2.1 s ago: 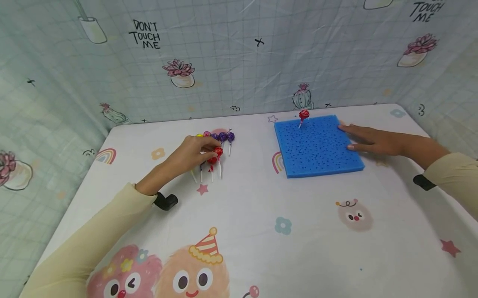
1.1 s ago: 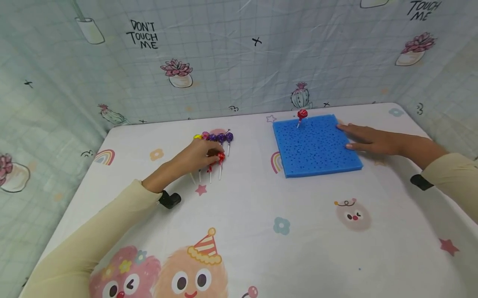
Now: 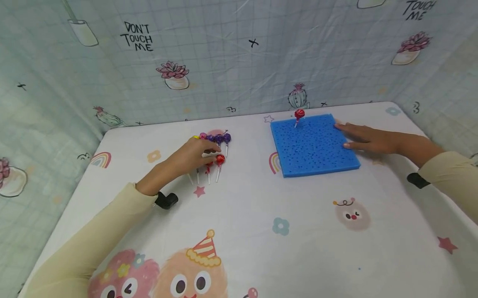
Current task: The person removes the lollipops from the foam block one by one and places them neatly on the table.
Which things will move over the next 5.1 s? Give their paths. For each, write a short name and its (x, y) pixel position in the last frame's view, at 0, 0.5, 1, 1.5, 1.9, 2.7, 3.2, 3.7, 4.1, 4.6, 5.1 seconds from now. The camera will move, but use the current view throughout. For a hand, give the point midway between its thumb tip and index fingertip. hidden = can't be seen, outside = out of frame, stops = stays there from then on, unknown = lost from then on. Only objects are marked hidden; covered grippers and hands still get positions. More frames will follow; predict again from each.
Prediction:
red lollipop: (300, 114) (300, 114) (300, 114) (300, 114) (300, 114) (304, 115) (303, 107) (303, 101) (292, 97) (270, 106) (255, 118)
left hand: (217, 157) (232, 146) (275, 131) (296, 115) (300, 112) (307, 113) (305, 106) (305, 100) (295, 96) (273, 104) (256, 116)

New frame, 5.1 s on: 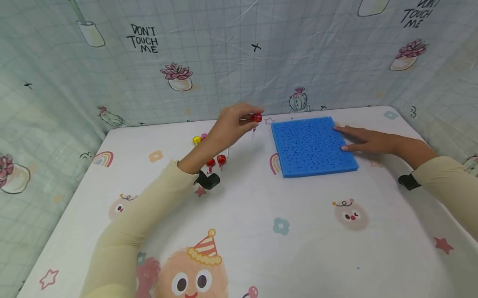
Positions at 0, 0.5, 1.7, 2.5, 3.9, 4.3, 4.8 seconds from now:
red lollipop: (257, 119) (243, 128) (234, 134) (231, 136) (227, 152) (224, 155) (227, 156)
left hand: (258, 117) (245, 126) (235, 134) (232, 137) (227, 154) (225, 157) (226, 159)

